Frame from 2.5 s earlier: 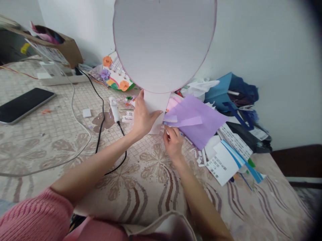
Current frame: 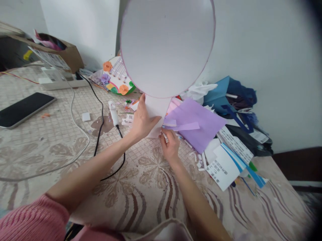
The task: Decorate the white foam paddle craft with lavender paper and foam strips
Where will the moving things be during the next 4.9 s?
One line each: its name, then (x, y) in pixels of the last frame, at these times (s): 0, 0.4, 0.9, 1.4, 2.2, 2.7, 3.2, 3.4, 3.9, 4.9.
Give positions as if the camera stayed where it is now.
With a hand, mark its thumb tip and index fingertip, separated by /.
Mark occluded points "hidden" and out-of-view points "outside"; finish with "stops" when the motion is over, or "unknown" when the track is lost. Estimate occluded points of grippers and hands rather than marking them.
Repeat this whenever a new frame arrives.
left hand: (157, 118)/(147, 93) (158, 118)/(145, 92) (160, 122)/(145, 93) stops

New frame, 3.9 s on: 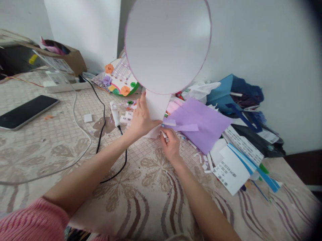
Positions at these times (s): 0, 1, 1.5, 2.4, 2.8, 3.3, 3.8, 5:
white foam paddle with lavender paper trim: (164, 64) (165, 65) (165, 63) (165, 65) (164, 64) (163, 64) (162, 64) (157, 65)
small white foam strip: (165, 135) (165, 134) (164, 134) (164, 133) (164, 134) (167, 132) (170, 137) (155, 151)
right hand: (162, 135)/(159, 131) (162, 134)/(160, 131) (162, 134)/(160, 132) (163, 134)/(159, 132) (163, 134)/(159, 131) (165, 133)/(163, 129) (169, 139)/(166, 136) (172, 129)/(172, 128)

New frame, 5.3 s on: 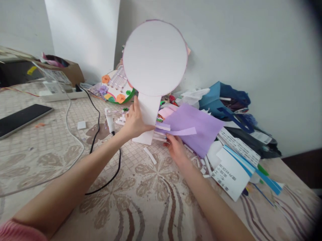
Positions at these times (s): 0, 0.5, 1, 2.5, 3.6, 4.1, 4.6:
white foam paddle with lavender paper trim: (153, 75) (150, 72) (149, 68) (147, 71) (143, 70) stops
left hand: (157, 129)/(137, 96) (153, 133)/(133, 107) (154, 134)/(131, 110) (150, 133)/(130, 110) stops
right hand: (166, 134)/(166, 131) (162, 139)/(163, 134) (161, 140)/(161, 135) (154, 152)/(153, 137) (161, 149)/(158, 139) (156, 152)/(159, 153) (154, 151)/(154, 162)

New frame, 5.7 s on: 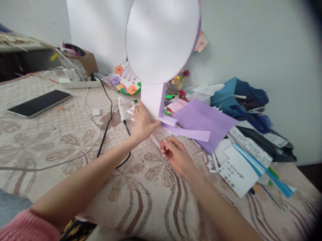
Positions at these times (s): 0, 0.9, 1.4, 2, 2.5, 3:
white foam paddle with lavender paper trim: (159, 57) (152, 54) (157, 54) (165, 64) (170, 61) (175, 64)
left hand: (158, 122)/(142, 99) (158, 119)/(145, 97) (156, 117)/(153, 98) (155, 121)/(156, 99) (156, 125)/(165, 105) (160, 126)/(168, 111)
right hand: (163, 141)/(167, 149) (162, 152)/(170, 153) (170, 136)/(173, 121) (169, 137)/(167, 124) (165, 144)/(162, 126) (165, 138)/(162, 128)

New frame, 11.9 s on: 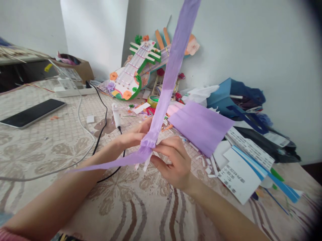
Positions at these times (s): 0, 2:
right hand: (152, 155)/(150, 149) (154, 148)/(154, 143)

